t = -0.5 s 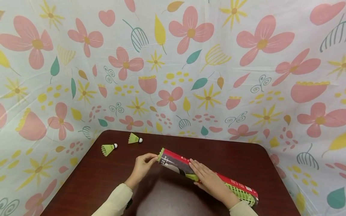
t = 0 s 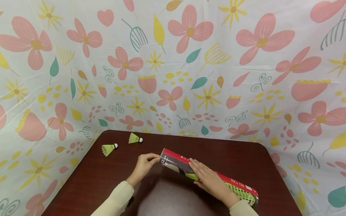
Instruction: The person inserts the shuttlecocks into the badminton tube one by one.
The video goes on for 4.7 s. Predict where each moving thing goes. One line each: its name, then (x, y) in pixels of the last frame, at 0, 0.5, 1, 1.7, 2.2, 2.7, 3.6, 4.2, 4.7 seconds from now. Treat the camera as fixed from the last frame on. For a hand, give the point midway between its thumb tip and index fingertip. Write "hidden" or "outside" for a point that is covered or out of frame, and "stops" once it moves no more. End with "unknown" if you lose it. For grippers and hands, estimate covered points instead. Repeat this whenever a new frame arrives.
yellow shuttlecock: (135, 139) (135, 139) (135, 139) (135, 139) (135, 138) (136, 142) (141, 142) (145, 145) (151, 149)
left hand: (166, 158) (164, 157) (149, 147) (135, 140) (136, 139) (139, 145) (142, 144) (145, 147) (150, 151)

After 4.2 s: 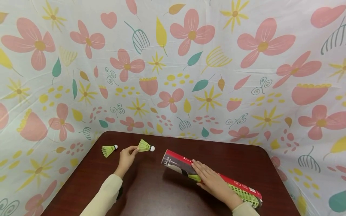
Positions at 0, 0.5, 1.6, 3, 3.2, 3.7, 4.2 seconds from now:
yellow shuttlecock: (145, 146) (152, 150) (159, 155) hidden hidden hidden hidden
left hand: (145, 148) (151, 153) (161, 158) (167, 160) (167, 160) (161, 158) (141, 150)

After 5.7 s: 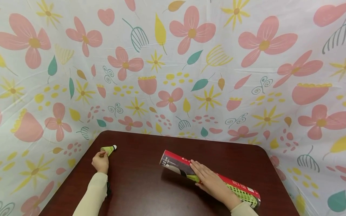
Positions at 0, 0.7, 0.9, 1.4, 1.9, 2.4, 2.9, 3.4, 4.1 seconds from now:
yellow shuttlecock: (109, 149) (114, 151) (120, 150) (134, 150) (148, 156) (156, 158) (158, 158) stops
left hand: (112, 152) (114, 153) (120, 152) (132, 153) (146, 158) (156, 159) (160, 159) (161, 159) (164, 159)

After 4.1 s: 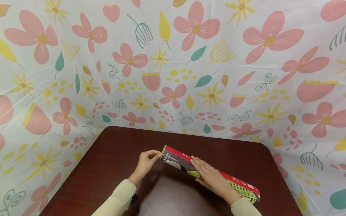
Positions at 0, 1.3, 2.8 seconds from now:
left hand: (167, 155) (162, 149) (151, 150)

